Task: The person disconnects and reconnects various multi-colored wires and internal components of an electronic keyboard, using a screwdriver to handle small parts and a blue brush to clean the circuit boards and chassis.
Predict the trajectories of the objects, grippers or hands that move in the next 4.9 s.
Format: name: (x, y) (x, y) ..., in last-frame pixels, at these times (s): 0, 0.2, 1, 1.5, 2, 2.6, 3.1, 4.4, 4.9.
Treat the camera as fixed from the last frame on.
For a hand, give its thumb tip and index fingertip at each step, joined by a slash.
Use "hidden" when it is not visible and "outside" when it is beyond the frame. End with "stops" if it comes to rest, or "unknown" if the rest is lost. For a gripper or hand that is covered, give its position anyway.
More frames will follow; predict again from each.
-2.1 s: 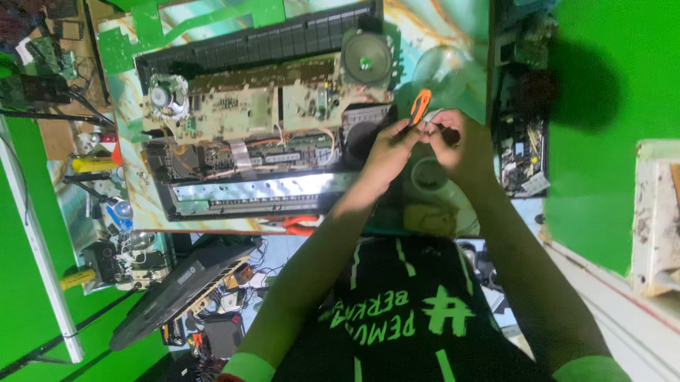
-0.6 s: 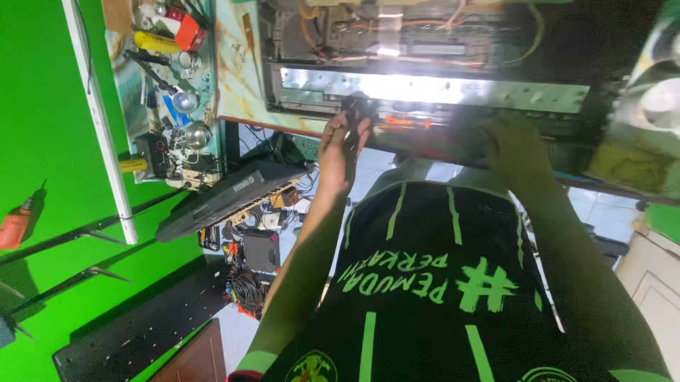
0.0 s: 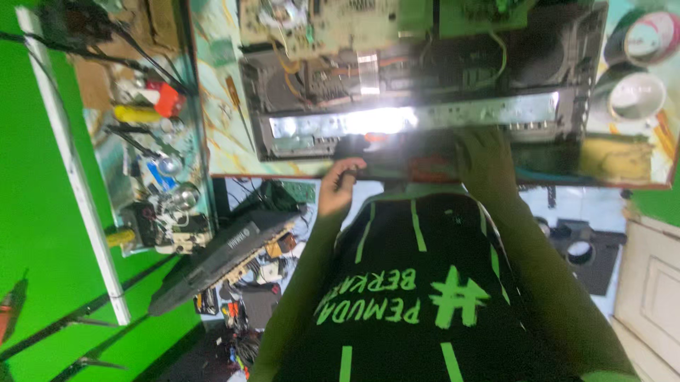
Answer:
long narrow circuit board with metal bracket: (398, 70) (398, 70) (398, 70) (398, 70) (398, 84) (385, 85) (390, 86) (381, 81) (379, 79)
left hand: (357, 175)/(365, 161) (358, 151)/(362, 137) (365, 86)/(376, 67) (366, 89)/(373, 76) (365, 91)/(376, 67) (302, 94)/(301, 92) (310, 92)/(312, 94) (303, 89)/(301, 95) (296, 89)/(302, 91)
right hand: (457, 143)/(457, 128) (446, 146)/(449, 138) (437, 72)/(436, 60) (431, 115)/(439, 96) (430, 86)/(430, 82) (430, 75)/(421, 74) (430, 77)/(422, 69) (436, 62)/(420, 71) (440, 61)/(422, 77)

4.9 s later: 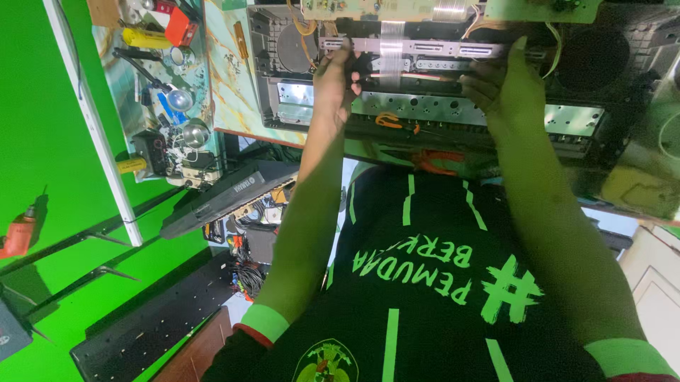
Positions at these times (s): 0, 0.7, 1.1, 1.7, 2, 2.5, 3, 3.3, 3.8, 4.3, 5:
long narrow circuit board with metal bracket: (433, 48) (434, 55) (439, 54) (437, 53) (436, 54) (434, 51) (414, 44) (417, 48) (426, 56) (435, 55) (534, 36)
left hand: (343, 46)/(348, 48) (336, 55)/(344, 51) (335, 56)/(344, 54) (335, 60)/(342, 51) (335, 60)/(341, 54) (334, 61)/(337, 49) (319, 62)/(323, 49) (325, 64)/(329, 49) (318, 63)/(341, 55) (324, 58)/(353, 61) (434, 89)/(427, 87)
right hand: (522, 45)/(493, 59) (518, 52)/(498, 48) (514, 54)/(506, 47) (466, 54)/(447, 63) (465, 54)/(449, 59) (480, 48)/(460, 55) (438, 59)/(437, 56) (346, 65)/(345, 46) (344, 90)/(350, 85) (349, 85)/(347, 61) (534, 137)/(533, 139)

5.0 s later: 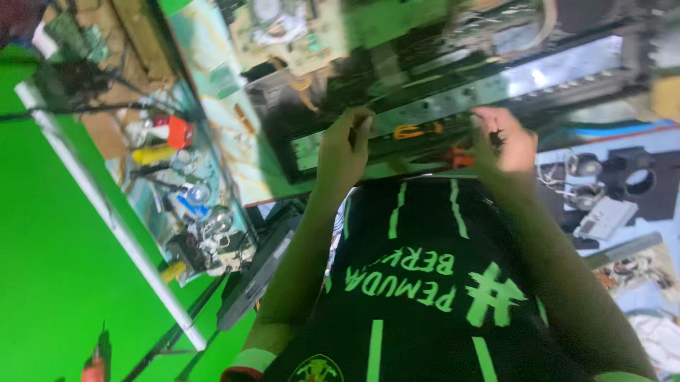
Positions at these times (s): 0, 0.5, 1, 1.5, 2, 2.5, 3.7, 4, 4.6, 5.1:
blue brush: (595, 132) (595, 132) (595, 132) (593, 86) (527, 119) (480, 111) (482, 100) (477, 116) (454, 124) (469, 82)
long narrow circuit board with metal bracket: (420, 66) (420, 66) (420, 66) (420, 66) (420, 66) (420, 66) (467, 46) (475, 45) (493, 33) (498, 32)
left hand: (371, 118)/(366, 118) (518, 118)/(513, 111) (617, 120)/(619, 99) (550, 114)/(551, 86) (493, 117)/(484, 97) (367, 97)/(353, 79) (371, 75)/(379, 71) (375, 80)/(381, 73) (375, 75)/(390, 62) (353, 69)/(398, 63)
right hand: (475, 118)/(477, 120) (617, 115)/(611, 116) outside (604, 101)/(601, 83) (540, 144)/(530, 113) (502, 132)/(487, 97) (492, 115)/(491, 97) (487, 132)/(490, 124) (466, 139)/(461, 116) (478, 113)/(463, 82)

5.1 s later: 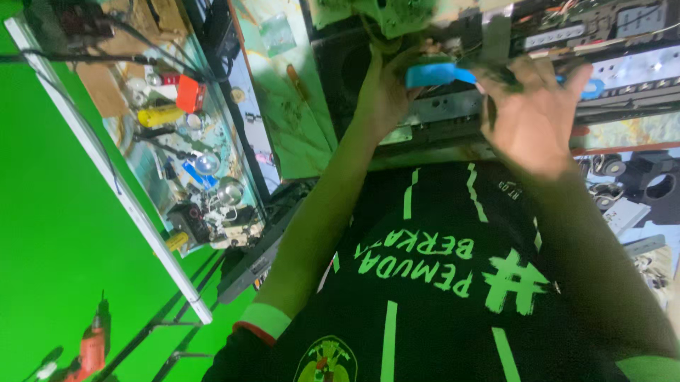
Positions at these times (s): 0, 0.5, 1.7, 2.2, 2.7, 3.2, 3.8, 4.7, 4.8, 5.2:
blue brush: (489, 77) (493, 64) (504, 69) (537, 58) (514, 64) (509, 69) (524, 60) (466, 54) (480, 42) (520, 96)
left hand: (370, 52)/(417, 50) (346, 50)/(419, 46) (338, 61)/(408, 57) (383, 46)/(419, 47) (370, 42)/(421, 47) (381, 42)/(425, 46) (370, 43)/(423, 50) (373, 49)/(425, 48) (378, 45)/(426, 45) (436, 56)/(437, 50)
right hand: (493, 111)/(482, 77) (505, 106)/(503, 65) (508, 92)/(507, 76) (537, 85)/(531, 70) (537, 86)/(525, 68) (515, 89)/(513, 73) (524, 79)/(512, 66) (472, 64)/(462, 51) (490, 62)/(479, 47) (514, 106)/(517, 97)

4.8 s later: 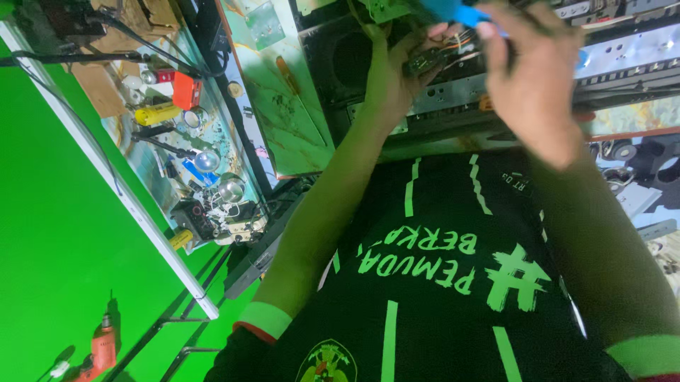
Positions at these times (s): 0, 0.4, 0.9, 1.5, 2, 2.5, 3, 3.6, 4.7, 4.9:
blue brush: (489, 21) (531, 80) (455, 100) stops
long narrow circuit board with metal bracket: (535, 10) (535, 12) (551, 8) outside stops
yellow wire bundle: (371, 29) (386, 31) (384, 34) (379, 30) (378, 27) (377, 27) (376, 29) (378, 27) stops
left hand: (380, 27)/(431, 27) (442, 38)/(443, 32) (443, 33)/(441, 34) (440, 30)/(440, 36) (432, 23)/(442, 29) (422, 16)/(442, 22) (441, 45)/(441, 28) (447, 44)/(436, 16) (441, 37)/(439, 29) (445, 38)/(443, 33)
right hand: (500, 43)/(488, 27) (525, 91)/(528, 81) (464, 57)/(467, 44) (461, 35)/(460, 35) (462, 29)/(460, 29) (447, 35)/(447, 33) (449, 18)/(444, 15) (443, 24)/(439, 20) (436, 8)/(435, 7) (437, 7)/(437, 2)

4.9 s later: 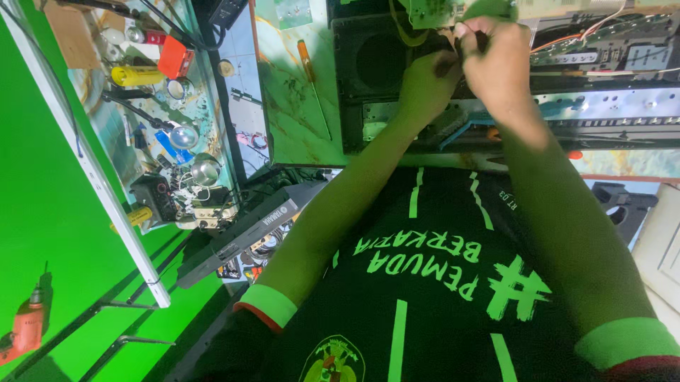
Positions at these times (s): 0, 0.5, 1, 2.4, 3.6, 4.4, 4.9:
left hand: (461, 65)/(460, 60) (461, 66)/(462, 54) (458, 68)/(458, 56) (438, 44)/(439, 39) (447, 62)/(453, 65) (494, 75)/(497, 63) (429, 70)/(443, 71)
right hand: (464, 34)/(464, 30) (463, 33)/(464, 29) (446, 35)/(453, 28) (472, 32)/(463, 46) (473, 52)/(465, 45) (512, 60)/(518, 53) (449, 89)/(449, 64)

